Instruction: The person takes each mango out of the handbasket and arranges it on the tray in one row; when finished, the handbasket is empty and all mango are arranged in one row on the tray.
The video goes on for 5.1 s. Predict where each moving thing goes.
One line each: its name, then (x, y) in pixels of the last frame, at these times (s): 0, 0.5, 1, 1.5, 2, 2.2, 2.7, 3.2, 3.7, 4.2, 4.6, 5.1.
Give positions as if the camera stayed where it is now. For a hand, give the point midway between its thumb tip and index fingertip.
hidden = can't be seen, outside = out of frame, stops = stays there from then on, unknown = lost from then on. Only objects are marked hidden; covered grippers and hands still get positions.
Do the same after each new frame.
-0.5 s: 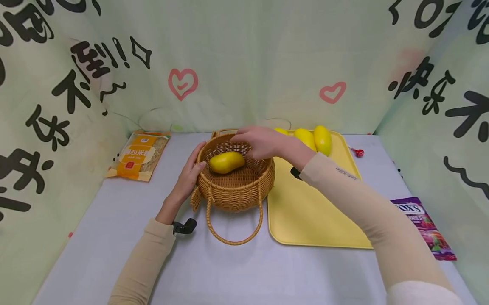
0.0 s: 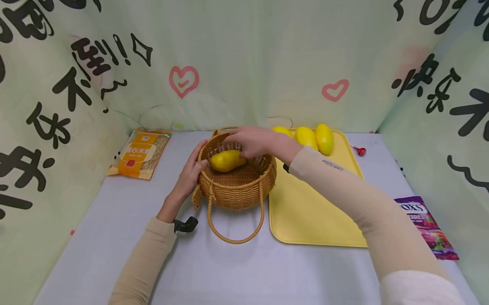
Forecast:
yellow mango: (228, 160) (228, 160) (228, 160) (228, 160) (229, 162) (231, 165) (229, 165) (230, 159) (233, 153) (240, 144) (253, 129) (282, 117)
right hand: (239, 150) (233, 154) (235, 155) (231, 157) (232, 160) (233, 164) (233, 165) (233, 159) (237, 156) (246, 146) (263, 134) (289, 121)

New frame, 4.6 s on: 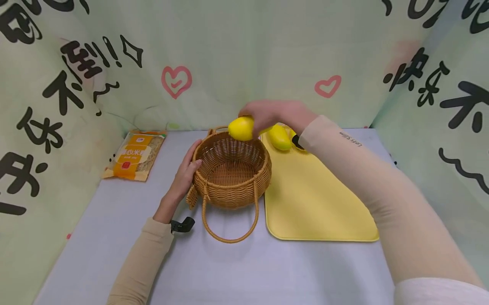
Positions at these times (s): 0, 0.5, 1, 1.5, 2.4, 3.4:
yellow mango: (246, 128) (275, 115) (296, 113) (318, 111) (337, 128) (335, 135)
right hand: (256, 132) (282, 119) (301, 117) (322, 117) (344, 131) (343, 136)

